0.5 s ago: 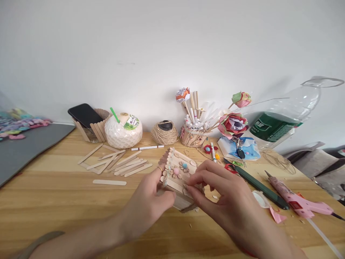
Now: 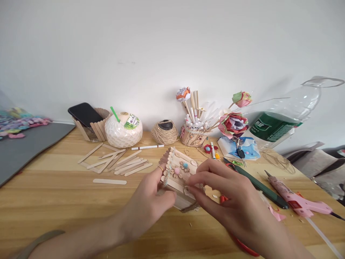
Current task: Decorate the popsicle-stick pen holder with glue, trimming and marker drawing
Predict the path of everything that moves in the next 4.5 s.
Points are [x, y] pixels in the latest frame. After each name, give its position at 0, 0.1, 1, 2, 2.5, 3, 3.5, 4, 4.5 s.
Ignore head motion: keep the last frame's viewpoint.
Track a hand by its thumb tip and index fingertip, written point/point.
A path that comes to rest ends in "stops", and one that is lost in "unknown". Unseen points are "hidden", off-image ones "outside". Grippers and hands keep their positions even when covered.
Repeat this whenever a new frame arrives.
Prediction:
left hand: [178, 191]/[188, 175] [178, 191]/[188, 176] [177, 190]/[186, 176] [185, 191]/[187, 177] [185, 188]/[188, 172] [183, 188]/[186, 172] [181, 188]/[184, 178] [182, 189]/[187, 172] [184, 190]/[186, 181]
right hand: [195, 185]/[186, 190] [193, 188]/[184, 195] [196, 184]/[192, 194] [185, 202]/[189, 161] [188, 189]/[187, 164] [186, 191]/[187, 164] [190, 190]/[189, 164] [194, 190]/[189, 195] [193, 189]/[186, 195]

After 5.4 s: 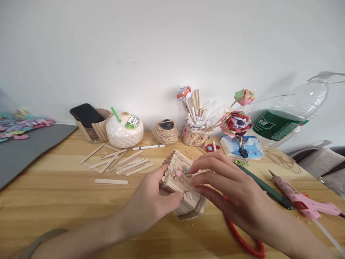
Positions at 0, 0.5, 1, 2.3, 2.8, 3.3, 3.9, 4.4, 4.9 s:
left hand: [185, 190]/[187, 182] [184, 190]/[188, 181] [186, 189]/[186, 185] [184, 184]/[184, 177] [179, 182]/[185, 171] [169, 176]/[167, 159] [175, 192]/[182, 195] [178, 194]/[187, 201] [182, 194]/[185, 193]
right hand: [199, 183]/[189, 189] [193, 193]/[189, 201] [190, 193]/[187, 201] [200, 197]/[187, 190] [184, 209]/[188, 167] [180, 213]/[191, 170] [183, 214]/[193, 171] [184, 213]/[192, 172] [184, 207]/[201, 173]

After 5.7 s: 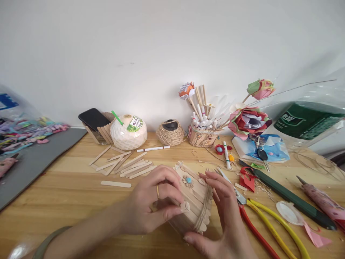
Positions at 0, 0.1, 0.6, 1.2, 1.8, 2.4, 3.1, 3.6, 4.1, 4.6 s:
decorated popsicle-stick pen holder: [189, 198] [189, 198] [188, 199] [187, 200] [187, 200] [183, 201] [181, 197] [180, 197] [177, 192] [178, 194]
left hand: [183, 211]/[187, 206] [182, 208]/[186, 207] [177, 204]/[186, 209] [171, 204]/[183, 209] [172, 202]/[185, 207] [170, 184]/[169, 170] [174, 221]/[186, 184] [176, 223]/[184, 186] [176, 208]/[181, 177] [174, 209]/[182, 180]
right hand: [184, 226]/[203, 184] [184, 226]/[203, 183] [185, 227]/[203, 185] [187, 228]/[203, 185] [185, 227]/[201, 185] [184, 233]/[202, 192] [182, 232]/[184, 210] [185, 229]/[181, 215] [185, 226]/[184, 205] [186, 222]/[179, 211]

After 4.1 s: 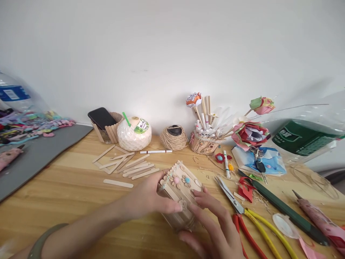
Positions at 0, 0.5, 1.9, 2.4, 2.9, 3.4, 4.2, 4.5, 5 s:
decorated popsicle-stick pen holder: [181, 196] [181, 197] [177, 197] [181, 186] [183, 185] [183, 186] [173, 188] [173, 194] [172, 195]
left hand: [182, 210]/[185, 181] [179, 211]/[185, 184] [181, 218]/[189, 187] [182, 205]/[182, 175] [189, 208]/[183, 175] [186, 207]/[183, 181] [173, 209]/[175, 179] [173, 219]/[176, 188] [174, 220]/[180, 187]
right hand: [188, 229]/[188, 208] [188, 225]/[183, 214] [192, 221]/[180, 196] [187, 208]/[198, 179] [189, 204]/[197, 181] [194, 204]/[197, 188] [192, 199]/[187, 191] [182, 205]/[180, 213] [181, 208]/[169, 210]

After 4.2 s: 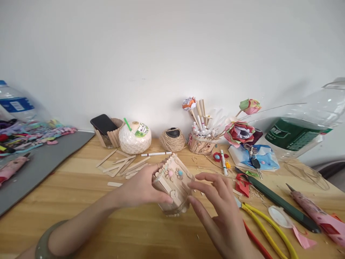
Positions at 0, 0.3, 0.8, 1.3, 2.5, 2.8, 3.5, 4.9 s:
left hand: [174, 203]/[175, 177] [174, 212]/[177, 185] [175, 213]/[179, 184] [176, 212]/[178, 183] [174, 207]/[183, 178] [173, 206]/[181, 181] [173, 207]/[180, 182] [174, 207]/[174, 183]
right hand: [191, 194]/[186, 186] [182, 199]/[180, 206] [181, 201]/[170, 203] [179, 196]/[174, 201] [185, 187]/[171, 201] [180, 185]/[177, 195] [178, 188]/[167, 189] [179, 182]/[180, 189]

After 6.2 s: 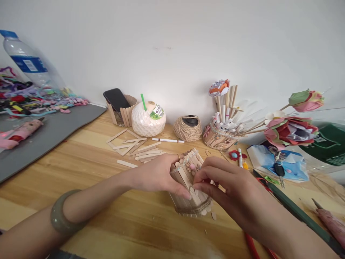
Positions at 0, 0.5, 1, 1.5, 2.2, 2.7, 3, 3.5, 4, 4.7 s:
decorated popsicle-stick pen holder: [191, 183] [191, 183] [191, 183] [192, 186] [192, 185] [191, 184] [191, 185] [191, 185] [193, 188] [190, 174]
left hand: [194, 201]/[200, 177] [194, 200]/[196, 174] [196, 201]/[200, 174] [194, 203]/[197, 177] [196, 201]/[198, 175] [196, 199]/[197, 174] [195, 201]/[198, 177] [196, 204]/[201, 175] [197, 205]/[200, 180] [190, 191]/[190, 166]
right hand: [198, 178]/[199, 193] [204, 185]/[197, 193] [214, 194]/[195, 198] [210, 189]/[198, 194] [211, 190]/[197, 196] [210, 188]/[196, 192] [205, 186]/[200, 198] [213, 192]/[200, 214] [219, 192]/[215, 194] [209, 212]/[201, 215]

